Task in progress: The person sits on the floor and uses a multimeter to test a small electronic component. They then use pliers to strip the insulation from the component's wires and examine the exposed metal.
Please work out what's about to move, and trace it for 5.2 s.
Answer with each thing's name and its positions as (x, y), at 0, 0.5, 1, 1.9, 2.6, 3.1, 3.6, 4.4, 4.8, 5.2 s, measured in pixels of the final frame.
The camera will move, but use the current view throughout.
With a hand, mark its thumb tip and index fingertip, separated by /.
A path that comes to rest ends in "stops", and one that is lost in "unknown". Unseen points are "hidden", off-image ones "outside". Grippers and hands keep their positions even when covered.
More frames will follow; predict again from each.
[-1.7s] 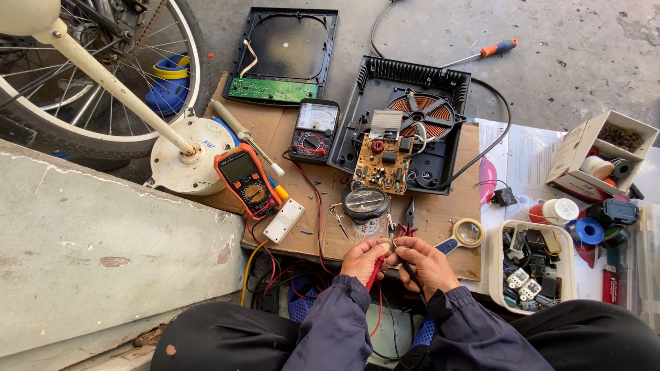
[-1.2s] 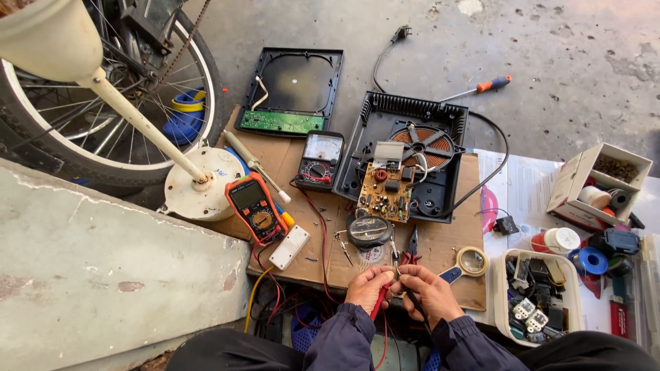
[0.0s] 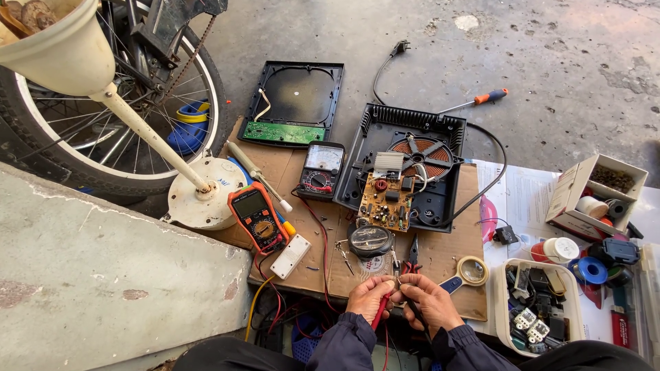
red multimeter probe: (382, 306) (382, 307) (382, 306) (382, 308) (382, 309) (379, 311) (363, 320) hidden hidden (353, 334)
black multimeter probe: (412, 306) (413, 307) (413, 306) (414, 309) (416, 309) (419, 306) (379, 338) hidden hidden hidden
small black electronic component with metal legs: (397, 270) (397, 270) (397, 270) (397, 270) (397, 270) (397, 270) (397, 270) (396, 269) (393, 266) (390, 298)
left hand: (392, 284)/(394, 282) (393, 283)/(394, 282) (392, 284)/(394, 281) (393, 287)/(393, 282) (392, 286)/(391, 281) (388, 289)/(384, 283) (358, 297)/(359, 297) (397, 270)/(401, 273) (398, 272)/(400, 275) (393, 301)/(396, 306)
right hand: (404, 287)/(400, 281) (404, 287)/(401, 282) (404, 288)/(401, 282) (404, 289)/(401, 281) (406, 289)/(402, 282) (411, 287)/(406, 281) (377, 330)/(373, 329) (391, 251)/(389, 260) (390, 254)/(389, 265) (381, 258)/(377, 267)

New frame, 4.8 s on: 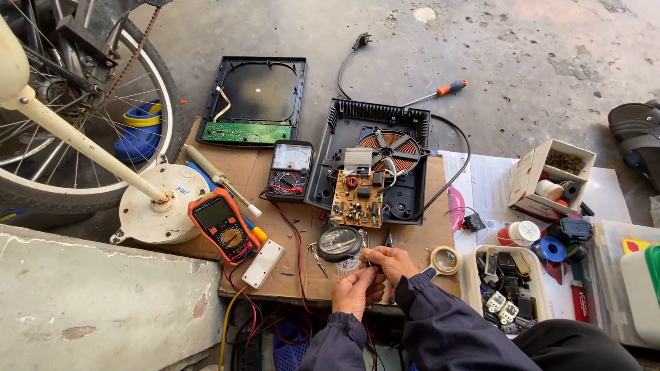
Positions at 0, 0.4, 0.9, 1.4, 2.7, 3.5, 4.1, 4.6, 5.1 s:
small black electronic component with metal legs: (368, 263) (368, 296) (373, 330) (376, 324) (373, 316) (373, 318) (361, 322) (339, 315) (338, 309)
red and black needle-nose pliers: (390, 245) (390, 245) (390, 245) (390, 245) (390, 245) (390, 245) (390, 245) (387, 253) (416, 322)
left hand: (373, 268)/(376, 270) (370, 299)/(375, 303) (375, 340)/(375, 343) (379, 334)/(379, 333) (363, 327)/(370, 322) (365, 327)/(371, 326) (363, 330)/(361, 313) (339, 316)/(335, 314) (333, 310)/(331, 305)
right hand: (365, 251)/(365, 261) (356, 256)/(353, 265) (378, 315)/(375, 325) (376, 309)/(391, 332) (379, 303)/(381, 316) (378, 304)/(379, 314) (368, 319)/(364, 325) (377, 261)/(391, 256) (408, 323)/(393, 304)

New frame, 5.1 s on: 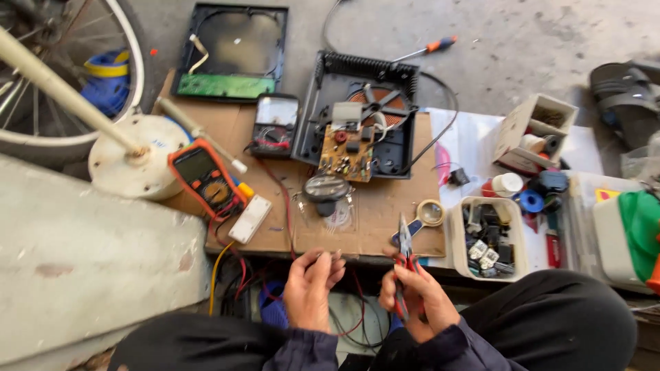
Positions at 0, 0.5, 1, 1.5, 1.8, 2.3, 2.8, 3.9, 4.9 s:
small black electronic component with metal legs: (330, 255) (334, 258) (331, 260) (337, 257) (336, 257) (337, 256) (339, 257) (321, 256) (346, 241)
red and black needle-nose pliers: (406, 263) (364, 287) (361, 288) (363, 285) (363, 284) (363, 282) (364, 283) (370, 280) (387, 271)
left hand: (325, 256)/(322, 253) (327, 261)/(325, 257) (328, 262)/(327, 258) (332, 261)/(330, 256) (332, 261)/(330, 257) (332, 260)/(331, 256) (334, 260)/(333, 256) (333, 260)/(319, 246) (343, 242)/(343, 227)
right hand: (398, 266)/(384, 250) (359, 300)/(356, 298) (357, 303)/(351, 292) (355, 295)/(354, 284) (356, 294)/(354, 281) (355, 291)/(352, 277) (354, 292)/(355, 287) (362, 286)/(358, 278) (378, 283)/(379, 265)

